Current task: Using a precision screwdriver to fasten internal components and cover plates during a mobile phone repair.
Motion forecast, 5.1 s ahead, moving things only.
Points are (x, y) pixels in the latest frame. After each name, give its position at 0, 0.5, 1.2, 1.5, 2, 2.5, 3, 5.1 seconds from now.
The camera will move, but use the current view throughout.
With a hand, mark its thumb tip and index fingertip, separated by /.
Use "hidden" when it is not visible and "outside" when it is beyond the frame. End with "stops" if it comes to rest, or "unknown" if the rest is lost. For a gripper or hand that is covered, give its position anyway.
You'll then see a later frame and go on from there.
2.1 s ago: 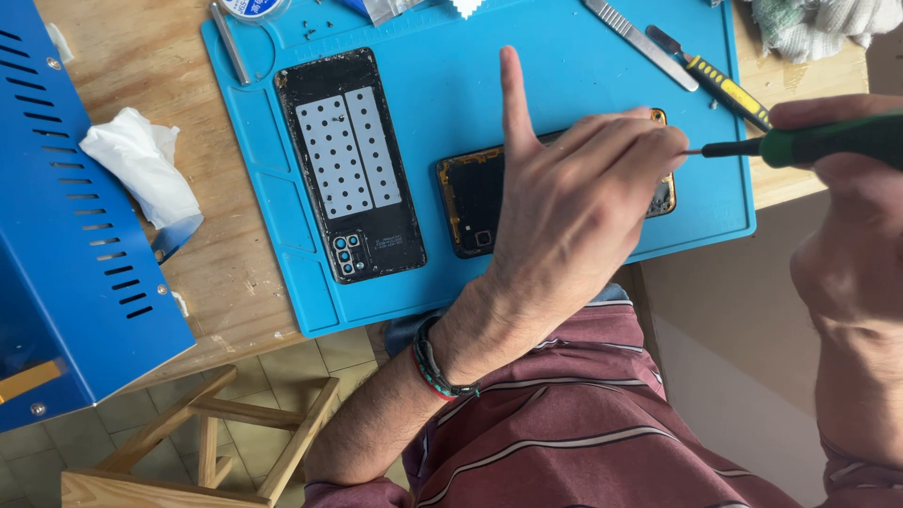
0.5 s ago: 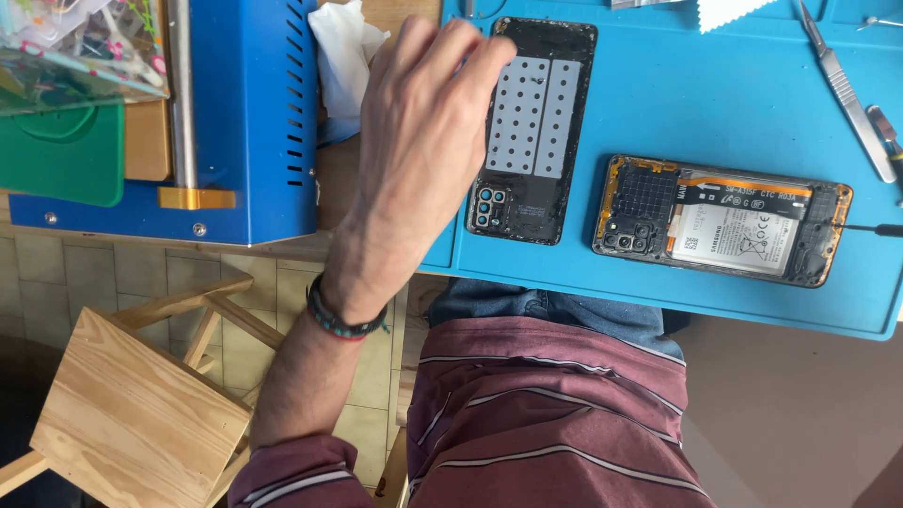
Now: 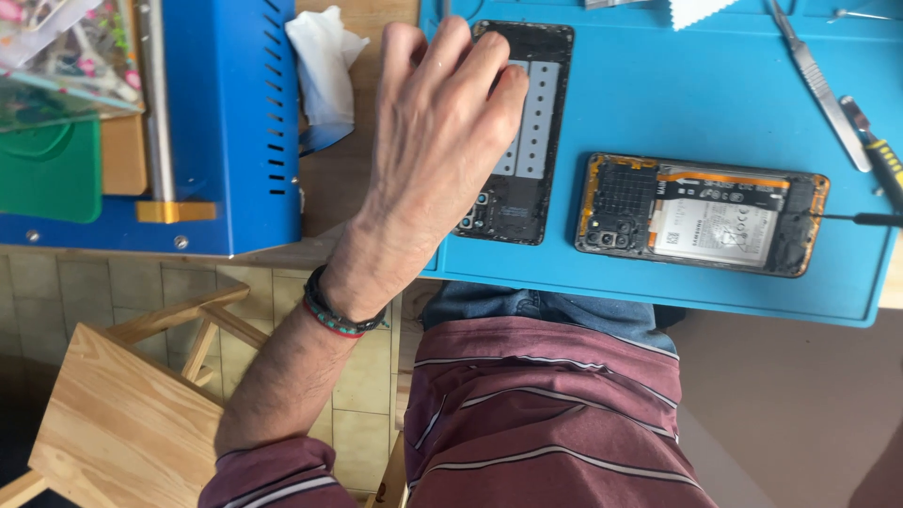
left hand: (477, 59)/(489, 103) (543, 115)/(541, 126) (788, 233)/(760, 256) (791, 237)/(766, 250) (795, 236)/(775, 245) (813, 240)/(781, 262) (793, 251)/(775, 265) (902, 217)/(871, 213)

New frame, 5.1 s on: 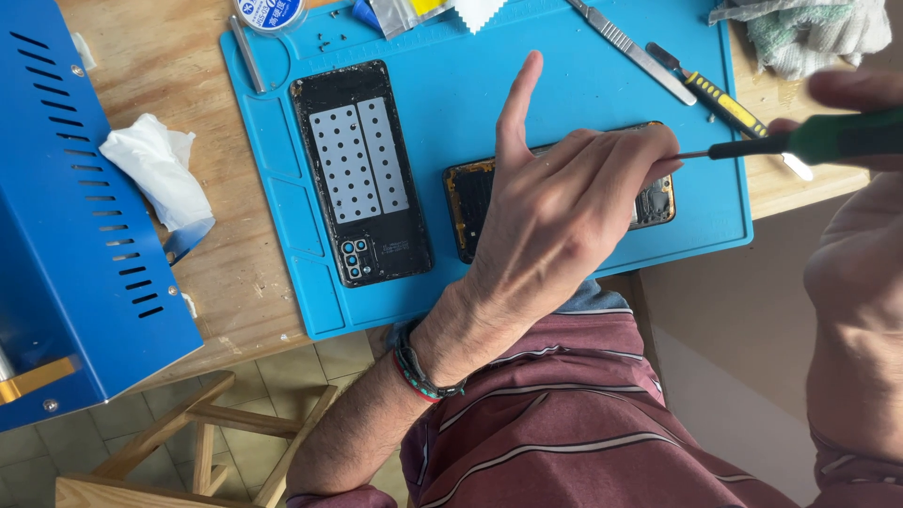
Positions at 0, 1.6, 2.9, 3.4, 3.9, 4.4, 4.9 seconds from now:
green-handled precision screwdriver: (825, 140) (790, 87) (819, 69) (845, 93) (835, 64) (855, 49) (829, 81)
left hand: (682, 149)/(662, 151) (589, 250)/(545, 145) (593, 255)/(565, 143) stops
right hand: outside/(802, 120) (848, 82)/outside (752, 125)/(901, 4) (754, 139)/outside (817, 91)/outside (879, 111)/outside (738, 136)/outside

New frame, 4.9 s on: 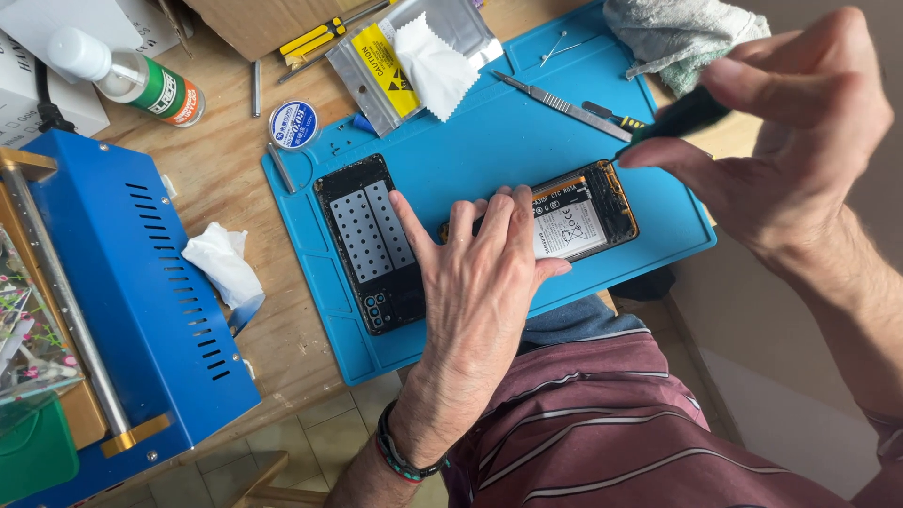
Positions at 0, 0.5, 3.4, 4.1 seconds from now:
green-handled precision screwdriver: (686, 116) (666, 110) hidden (701, 163)
left hand: (568, 274)/(518, 189) (567, 274)/(515, 188) (441, 233)/(423, 252) (547, 234)/(471, 172)
right hand: (639, 163)/(732, 71) (642, 128)/(719, 68) unknown

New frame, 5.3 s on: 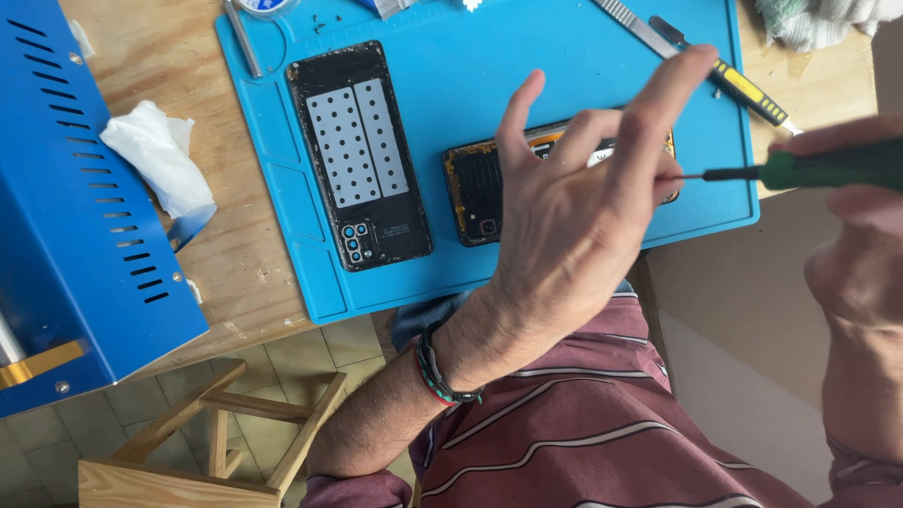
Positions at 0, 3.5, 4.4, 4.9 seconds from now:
green-handled precision screwdriver: (818, 169) (822, 222) (804, 204) (814, 206)
right hand: (876, 194)/(843, 214) (804, 249)/outside (785, 248)/(815, 165) (785, 218)/(807, 154)

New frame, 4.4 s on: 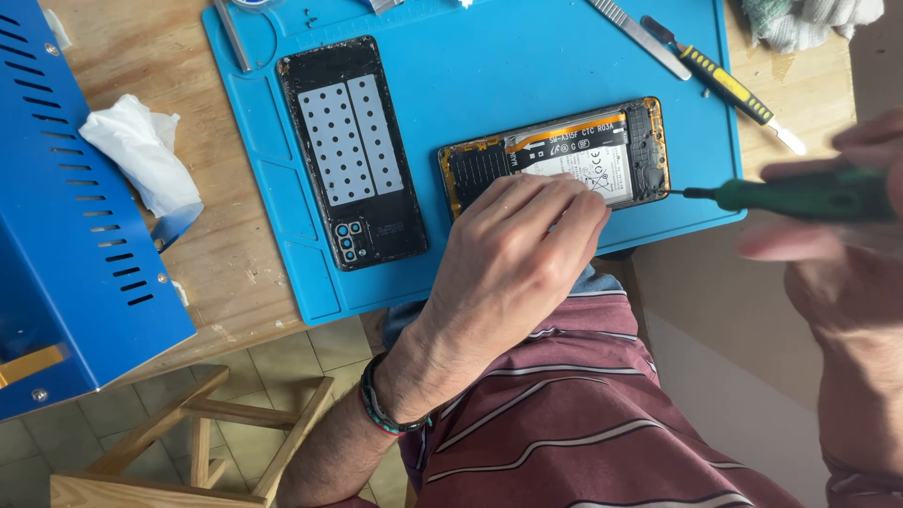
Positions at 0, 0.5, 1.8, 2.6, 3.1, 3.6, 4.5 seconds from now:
green-handled precision screwdriver: (797, 196) (806, 198) (801, 200) (789, 204) (779, 196) (772, 191) (776, 198)
left hand: (589, 195)/(582, 226) (574, 193)/(579, 228) (640, 195)/(632, 194) (644, 199)/(648, 189) (561, 184)/(566, 159) (596, 194)/(591, 183) (616, 168)/(614, 201)
right hand: (780, 238)/(806, 159) (779, 210)/(798, 148) (890, 182)/(771, 183) (809, 193)/(731, 197) (776, 188)/(729, 208) (819, 182)/(728, 187) (819, 192)/(734, 192)

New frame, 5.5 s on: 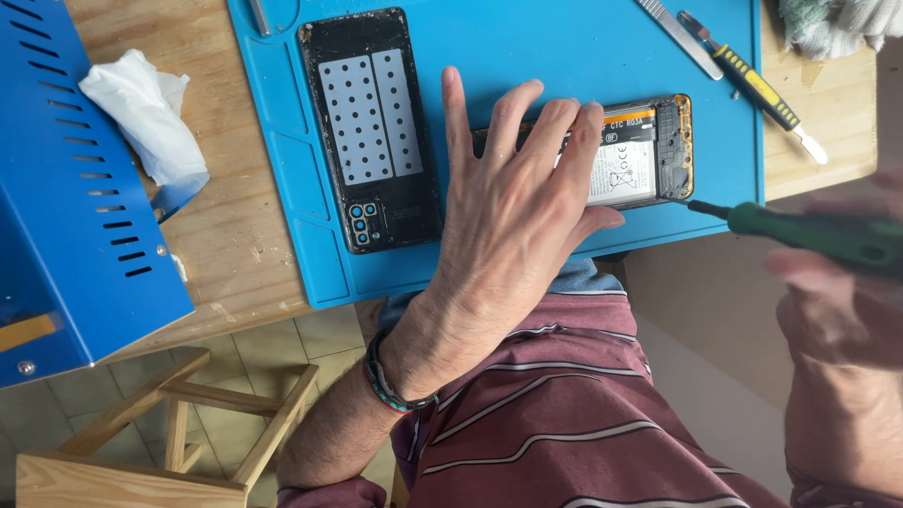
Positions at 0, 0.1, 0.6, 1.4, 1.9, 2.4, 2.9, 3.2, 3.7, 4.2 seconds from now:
green-handled precision screwdriver: (804, 231) (810, 218) (812, 229) (820, 206) (806, 202) (806, 221) (799, 210) (801, 195) (806, 190) (809, 229)
left hand: (612, 222)/(589, 111) (612, 224)/(587, 113) (618, 230)/(591, 107) (629, 209)/(625, 109) (572, 228)/(544, 91) (563, 218)/(534, 120) (603, 231)/(584, 106) stops
right hand: (825, 254)/(809, 216) (805, 255)/(793, 242) (816, 240)/(902, 179) (841, 242)/outside (838, 262)/(885, 182) (823, 236)/(890, 204) (857, 236)/(832, 156) (821, 225)/(878, 170) (833, 243)/(876, 159) (772, 243)/(858, 198)

